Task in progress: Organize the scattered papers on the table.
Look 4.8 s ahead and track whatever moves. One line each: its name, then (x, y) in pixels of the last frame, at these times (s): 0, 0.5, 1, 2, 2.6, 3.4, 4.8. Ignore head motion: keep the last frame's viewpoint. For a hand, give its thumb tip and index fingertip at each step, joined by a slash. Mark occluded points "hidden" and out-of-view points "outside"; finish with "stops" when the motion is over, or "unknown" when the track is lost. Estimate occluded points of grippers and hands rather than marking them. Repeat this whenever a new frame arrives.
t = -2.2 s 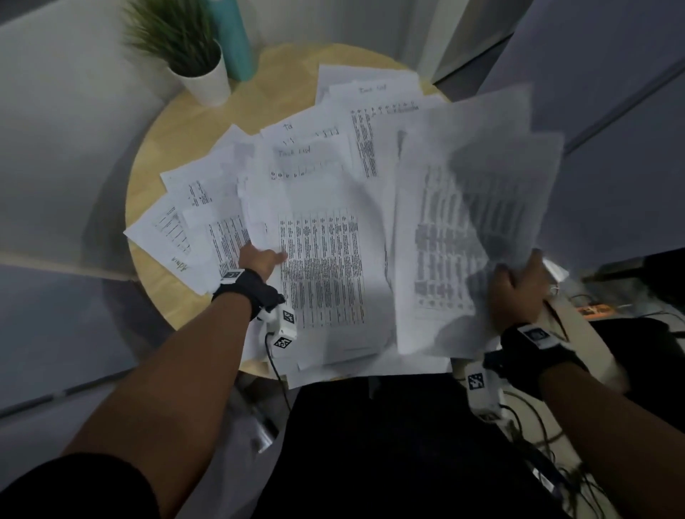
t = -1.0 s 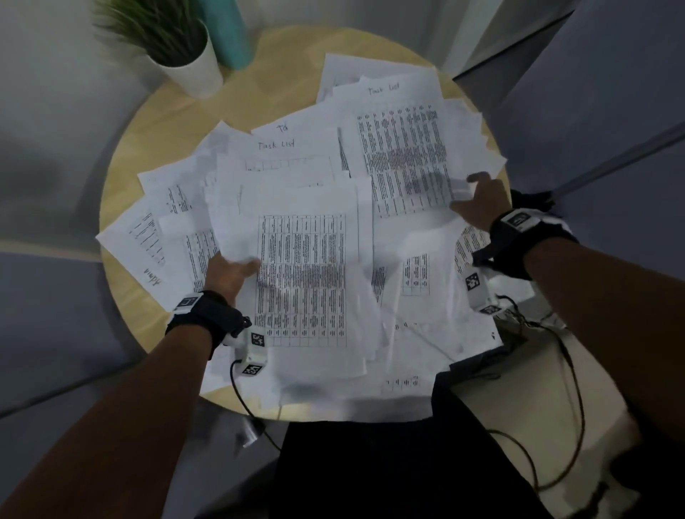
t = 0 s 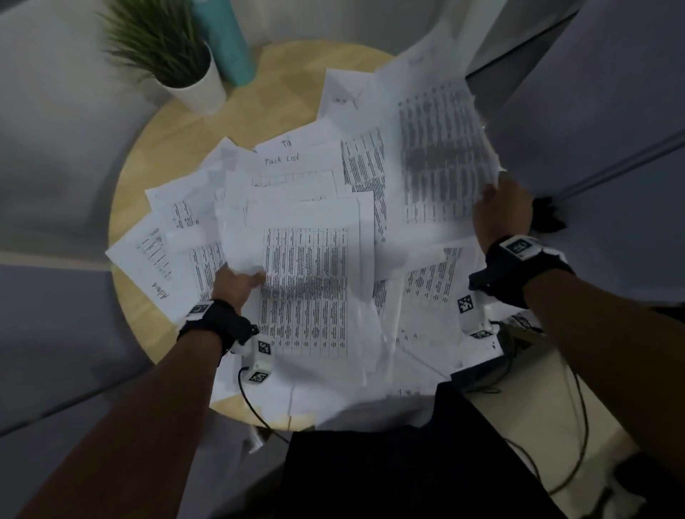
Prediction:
thick stack of printed papers: (300, 268) (301, 271) (307, 278) (284, 274) (316, 265) (304, 265) (296, 271)
pair of printed table sheets: (305, 289) (306, 285) (313, 299) (302, 331) hidden hidden hidden
sheet headed Task List: (439, 150) (519, 142) (439, 165) (331, 261) (320, 284) (305, 284) (294, 275)
printed table sheet: hidden hidden hidden hidden (405, 339) (416, 311) (403, 260)
left hand: (265, 274)/(254, 266) (266, 274)/(250, 263) (272, 283)/(261, 270) (274, 287)/(261, 277) (282, 290)/(272, 283) (275, 285)/(261, 279) (273, 287)/(249, 278)
right hand: (493, 190)/(495, 191) (616, 156)/(618, 135) (518, 165)/(523, 167) (402, 272)/(411, 268) (366, 303)/(394, 282) (424, 296)/(442, 282) (440, 295)/(439, 292)

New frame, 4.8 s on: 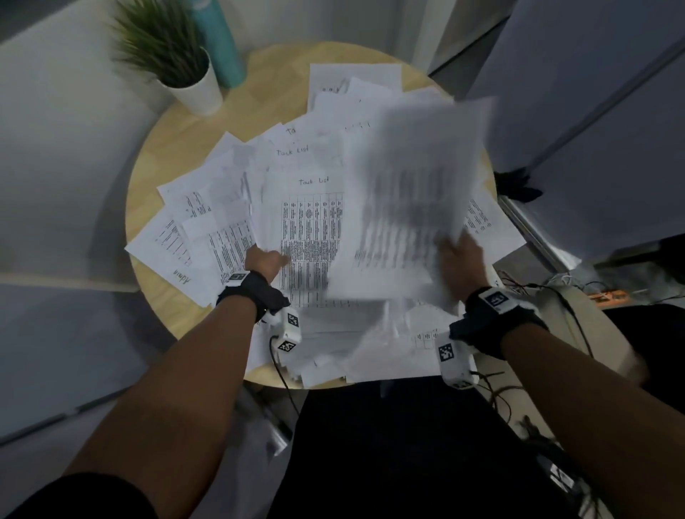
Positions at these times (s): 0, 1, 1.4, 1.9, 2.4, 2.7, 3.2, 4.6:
thick stack of printed papers: (308, 241) (311, 254) (309, 260) (327, 255) (332, 254) (305, 237) (311, 233) (331, 131)
sheet headed Task List: (310, 235) (316, 190) (311, 192) (333, 187) (335, 189) (315, 189) hidden hidden
printed table sheet: (407, 209) (318, 274) (315, 273) (330, 268) (335, 267) (306, 258) (304, 263) hidden
printed table sheet: (377, 150) (377, 150) (392, 152) (471, 161) (512, 113) (455, 121) (368, 214) (340, 140)
sheet headed Admin: hidden (427, 265) (427, 265) (448, 296) (496, 250) (418, 261) (413, 309) (413, 309)
left hand: (290, 256)/(265, 254) (291, 259)/(275, 253) (290, 260)/(274, 262) (308, 254)/(283, 253) (310, 248)/(267, 248) (307, 256)/(276, 256) (319, 255)/(286, 250) (293, 175)/(260, 145)
right hand: (444, 232)/(443, 234) (420, 202)/(438, 183) (444, 191)/(448, 191) (510, 224)/(510, 209) (557, 157)/(559, 133) (506, 151)/(507, 130) (429, 228)/(424, 237) (380, 159)/(391, 153)

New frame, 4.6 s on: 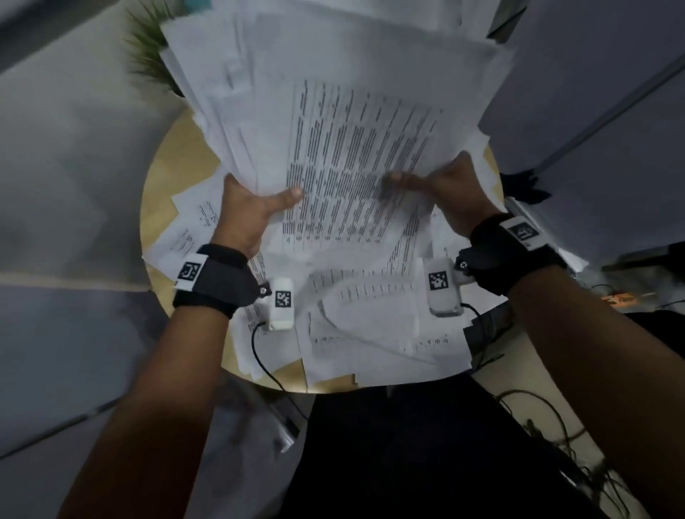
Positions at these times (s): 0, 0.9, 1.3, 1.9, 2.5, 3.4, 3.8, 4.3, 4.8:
thick stack of printed papers: (342, 150) (355, 150) (339, 140) (322, 152) (326, 140) (308, 184) (308, 205) (305, 197) (303, 41)
sheet headed Task List: hidden (371, 27) (337, 34) (313, 55) (319, 56) (282, 106) (275, 116) (254, 103) outside
left hand: (306, 192)/(274, 162) (329, 188)/(301, 155) (248, 141)/(227, 143) (246, 132)/(220, 133) (250, 138)/(246, 158) (251, 143)/(243, 157) (243, 136)/(239, 161) (287, 184)/(257, 191) (257, 114)/(243, 94)
right hand: (390, 178)/(400, 169) (386, 172)/(402, 140) (437, 80)/(415, 104) (392, 97)/(418, 91) (415, 101)/(422, 93) (331, 152)/(360, 133) (330, 184)/(353, 173) (334, 175)/(347, 165) (342, 81)/(350, 55)

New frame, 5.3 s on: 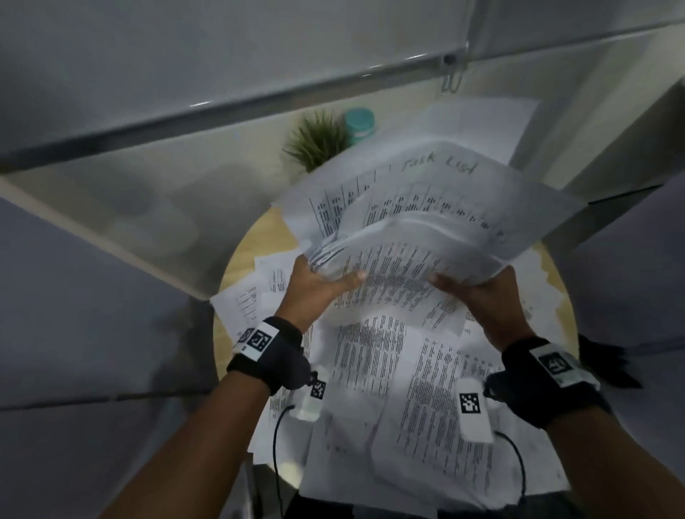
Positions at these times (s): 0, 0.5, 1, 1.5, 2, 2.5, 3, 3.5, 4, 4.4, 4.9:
thick stack of printed papers: (412, 230) (403, 224) (395, 200) (423, 235) (412, 233) (416, 236) (410, 240) (413, 232) (424, 224) (428, 236) (431, 257)
sheet headed Task List: (439, 187) (414, 172) (398, 154) (442, 180) (433, 177) (418, 191) (420, 195) (416, 201) (428, 189) (444, 190) (467, 212)
left hand: (373, 271)/(339, 244) (336, 204)/(337, 216) (327, 183)/(320, 226) (373, 247)/(352, 234) (369, 226)/(340, 223) (346, 149)/(346, 174) (349, 141)/(342, 157) (328, 143)/(340, 185) (303, 199)/(322, 188) (295, 228)/(325, 222) (397, 252)/(362, 241)
right hand: (431, 278)/(451, 241) (445, 222)/(446, 211) (431, 232)/(441, 223) (435, 264)/(462, 237) (429, 264)/(450, 241) (426, 274)/(443, 255) (431, 273)/(444, 252) (436, 269)/(445, 246) (431, 250)/(450, 229) (445, 273)/(472, 251) (499, 230)/(485, 247)

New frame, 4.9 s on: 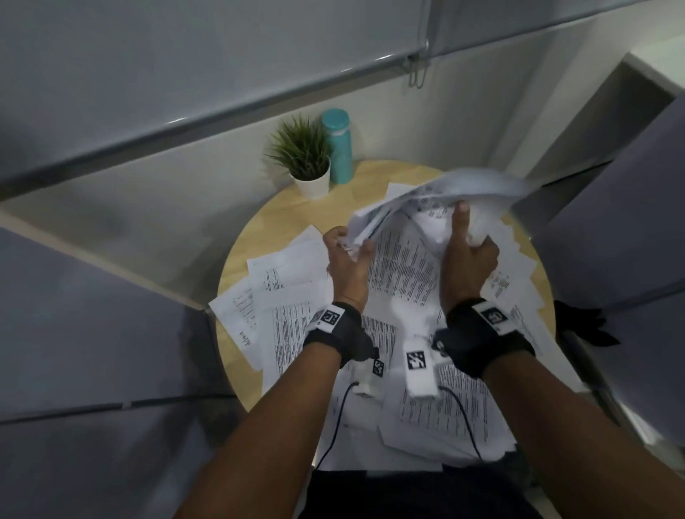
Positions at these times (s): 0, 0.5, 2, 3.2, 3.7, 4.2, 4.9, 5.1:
thick stack of printed papers: (412, 235) (421, 207) (380, 316) hidden (381, 339) (323, 334) (322, 352) (331, 353)
sheet headed Admin: (447, 401) (447, 401) (447, 401) (447, 401) (447, 401) (441, 359) (429, 337) (435, 338)
sheet headed Task List: (439, 193) (442, 143) (387, 233) hidden (387, 353) (322, 354) (323, 367) (332, 367)
sheet headed Task list: hidden hidden hidden hidden (428, 265) (428, 265) (409, 263) (411, 261)
left hand: (382, 234)/(350, 229) (370, 195)/(359, 199) (342, 343)/(335, 326) unknown
right hand: (467, 205)/(458, 222) (454, 199)/(462, 196) (412, 220)/(434, 227) unknown

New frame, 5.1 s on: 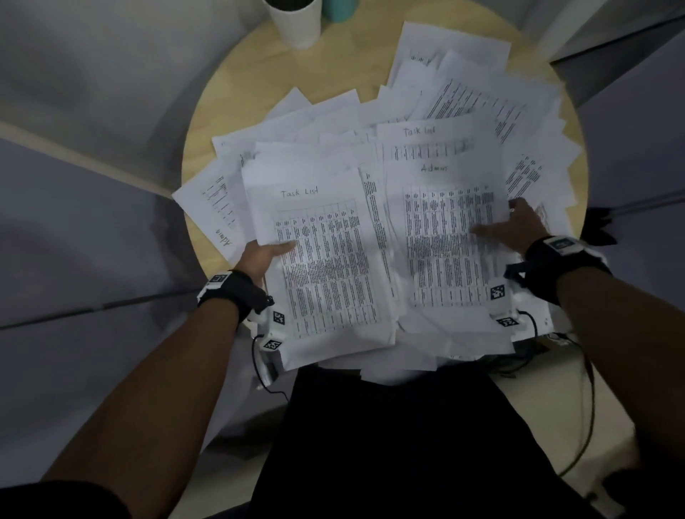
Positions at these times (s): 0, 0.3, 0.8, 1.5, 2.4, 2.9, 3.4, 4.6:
thick stack of printed papers: (323, 255) (330, 256) (327, 258) (308, 256) (338, 273) hidden hidden (368, 252)
sheet headed Admin: (452, 246) (462, 233) (451, 174) (380, 273) (323, 279) hidden hidden (381, 188)
sheet headed Task List: (324, 270) (333, 269) (330, 267) (300, 251) hidden hidden hidden hidden
sheet headed Task list: (433, 144) (435, 130) (409, 147) (374, 169) (335, 173) hidden hidden (383, 151)
printed sheet marked HR: (487, 102) (487, 102) (487, 102) (487, 102) (380, 89) hidden hidden (361, 273)
left hand: (296, 242)/(290, 241) (304, 242)/(283, 239) (300, 243)/(284, 243) (302, 241)/(294, 240) (311, 260)/(303, 244) unknown
right hand: (470, 226)/(501, 209) (484, 198)/(503, 203) (504, 113)/(505, 95) (418, 251)/(436, 239) (432, 53)/(449, 49) unknown

